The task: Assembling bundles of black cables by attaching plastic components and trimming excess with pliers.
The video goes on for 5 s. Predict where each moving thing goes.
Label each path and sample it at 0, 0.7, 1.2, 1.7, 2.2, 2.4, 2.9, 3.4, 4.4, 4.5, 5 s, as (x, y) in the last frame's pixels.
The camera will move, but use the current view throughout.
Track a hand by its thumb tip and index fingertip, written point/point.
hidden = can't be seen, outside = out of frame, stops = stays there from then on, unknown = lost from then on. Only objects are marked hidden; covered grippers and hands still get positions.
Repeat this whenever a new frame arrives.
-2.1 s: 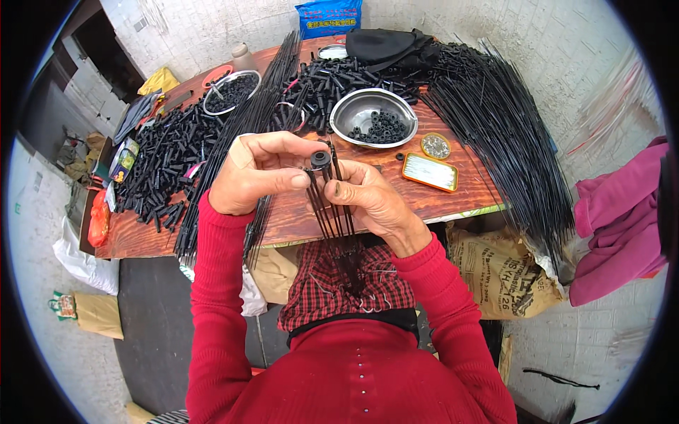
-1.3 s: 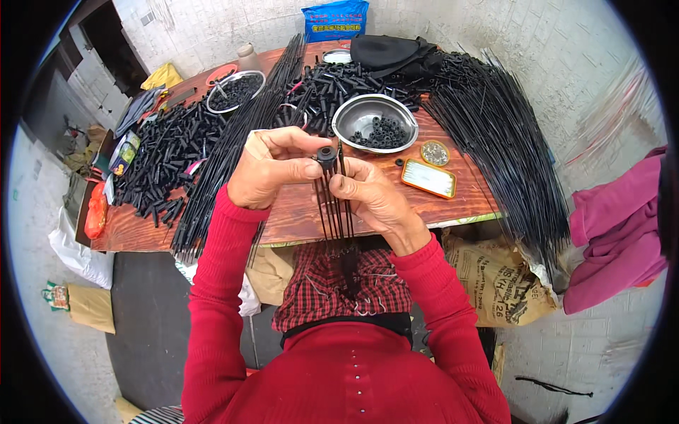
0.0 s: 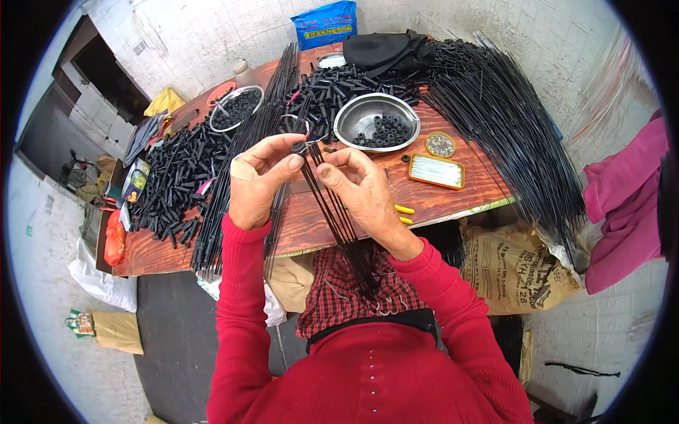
black rib bundle with round plastic hub: (335, 217) (335, 220) (327, 222) (326, 225) (328, 226) (333, 226) (329, 220) (326, 224) (319, 230) stops
yellow-handled pliers: (395, 212) (395, 212) (395, 212) (395, 212) (395, 212) (395, 212) (371, 206) (371, 204) (362, 177) (365, 180) (369, 183)
left hand: (300, 161)/(300, 139) (293, 162)/(298, 138) (299, 167)/(295, 141) (298, 175)/(299, 147) (309, 170)/(310, 146) (317, 169)/(316, 151) (285, 160)/(300, 140) (285, 160)/(307, 140) (297, 170)/(319, 159) (299, 170)/(321, 157) (322, 180)/(322, 149)
right hand: (319, 172)/(321, 167) (315, 180)/(320, 183) (302, 178)/(316, 187) (302, 190)/(323, 198) (314, 176)/(323, 152) (326, 166)/(332, 153) (378, 209)/(387, 195) (377, 214)/(385, 210) (366, 192)/(378, 202) (369, 194)/(383, 208) (377, 199)/(389, 195)

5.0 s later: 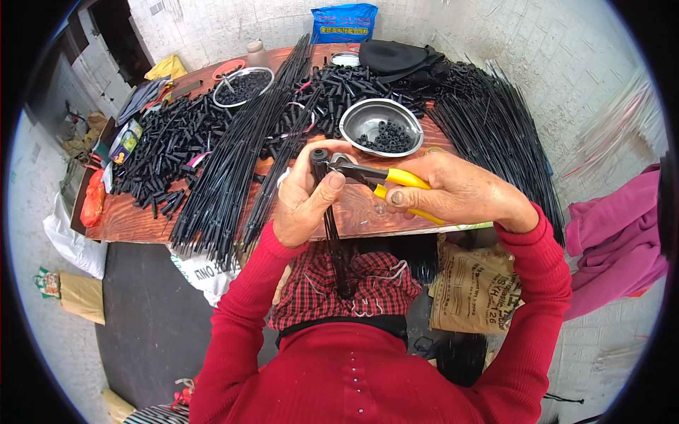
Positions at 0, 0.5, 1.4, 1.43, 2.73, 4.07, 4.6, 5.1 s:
yellow-handled pliers: (384, 182) (385, 179) (373, 195) (377, 198) (389, 190) (380, 201) (376, 203) (366, 206)
left hand: (342, 171)/(342, 141) (324, 167)/(342, 150) (316, 167)/(332, 149) (316, 170)/(333, 151) (327, 167)/(343, 148) (321, 173)/(346, 156) (315, 174)/(339, 156) (309, 172)/(333, 156)
right hand: (393, 198)/(399, 197) (385, 197)/(393, 186) (395, 190)/(400, 221) (398, 182)/(399, 233) (408, 208)/(409, 179) (399, 217)/(375, 212) (394, 219)/(382, 228) (379, 214)/(366, 231)

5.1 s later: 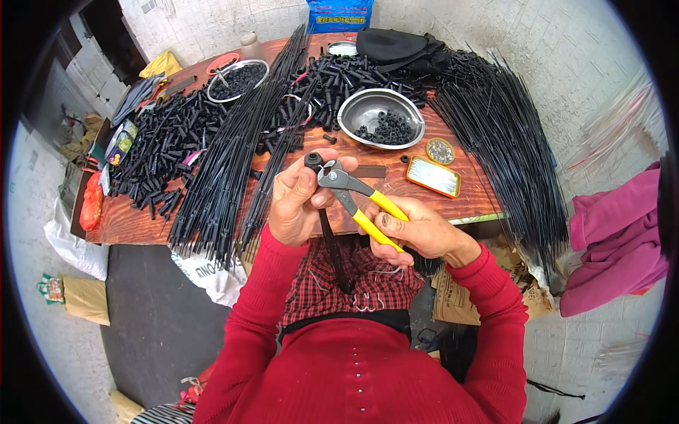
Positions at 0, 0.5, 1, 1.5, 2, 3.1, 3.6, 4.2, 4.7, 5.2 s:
black rib bundle with round plastic hub: (326, 224) (324, 223) (332, 216) (332, 209) (330, 196) (356, 209) (344, 223) (344, 223) (354, 224) (351, 223)
yellow-handled pliers: (366, 205) (370, 234) (390, 249) (452, 149) (440, 143) (440, 136) (405, 161) (412, 192) (409, 156) (401, 152)
left hand: (305, 170)/(330, 152) (300, 163)/(325, 143) (293, 158)/(312, 134) (294, 146)/(307, 127) (295, 141)/(306, 124) (338, 154)/(358, 140) (356, 166)/(356, 146) (366, 177)/(362, 160) (346, 162)/(366, 140) (345, 163)/(365, 143)
right hand: (380, 215)/(366, 230) (376, 243)/(354, 251) (400, 264)/(380, 262) (448, 156)/(453, 157) (438, 151)/(446, 153) (430, 137)/(424, 142) (371, 170)/(372, 163) (386, 185)/(390, 176) (381, 162)/(374, 165) (375, 154)/(370, 165)

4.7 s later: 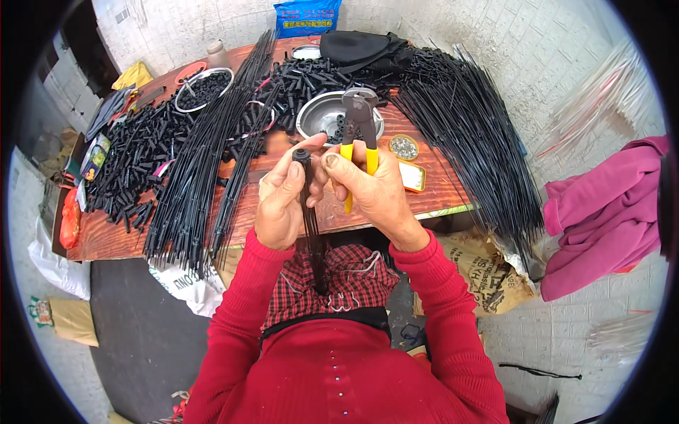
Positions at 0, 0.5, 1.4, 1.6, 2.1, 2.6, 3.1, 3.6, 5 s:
black rib bundle with round plastic hub: (311, 223) (307, 221) (308, 222) (309, 222) (306, 221) (295, 220) (293, 220) (297, 220) (299, 224)
yellow-handled pliers: (360, 151) (352, 148) (352, 148) (353, 148) (344, 145) (352, 184) (347, 182) (353, 174) (358, 170)
left hand: (297, 161)/(320, 139) (296, 163)/(318, 142) (297, 166)/(318, 146) (299, 165)/(318, 144) (292, 166)/(316, 140) (282, 163)/(305, 139) (282, 163)/(305, 147) (294, 161)/(309, 149) (302, 163)/(310, 147)
right hand: (331, 158)/(326, 162) (326, 151)/(322, 163) (324, 153)/(321, 167) (324, 153)/(322, 167) (320, 149)/(315, 165) (345, 192)/(356, 200) (342, 192)/(351, 198) (343, 193)/(348, 190) (353, 180)/(366, 179)

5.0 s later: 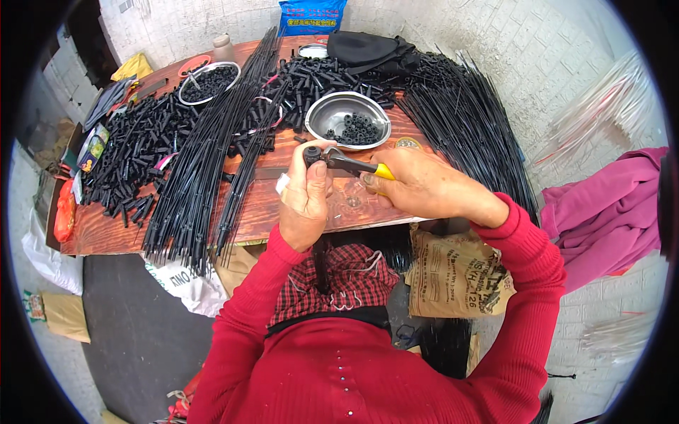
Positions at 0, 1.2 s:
left hand: (324, 162)/(330, 146) (305, 161)/(323, 152)
right hand: (373, 180)/(383, 180) (366, 176)/(380, 165)

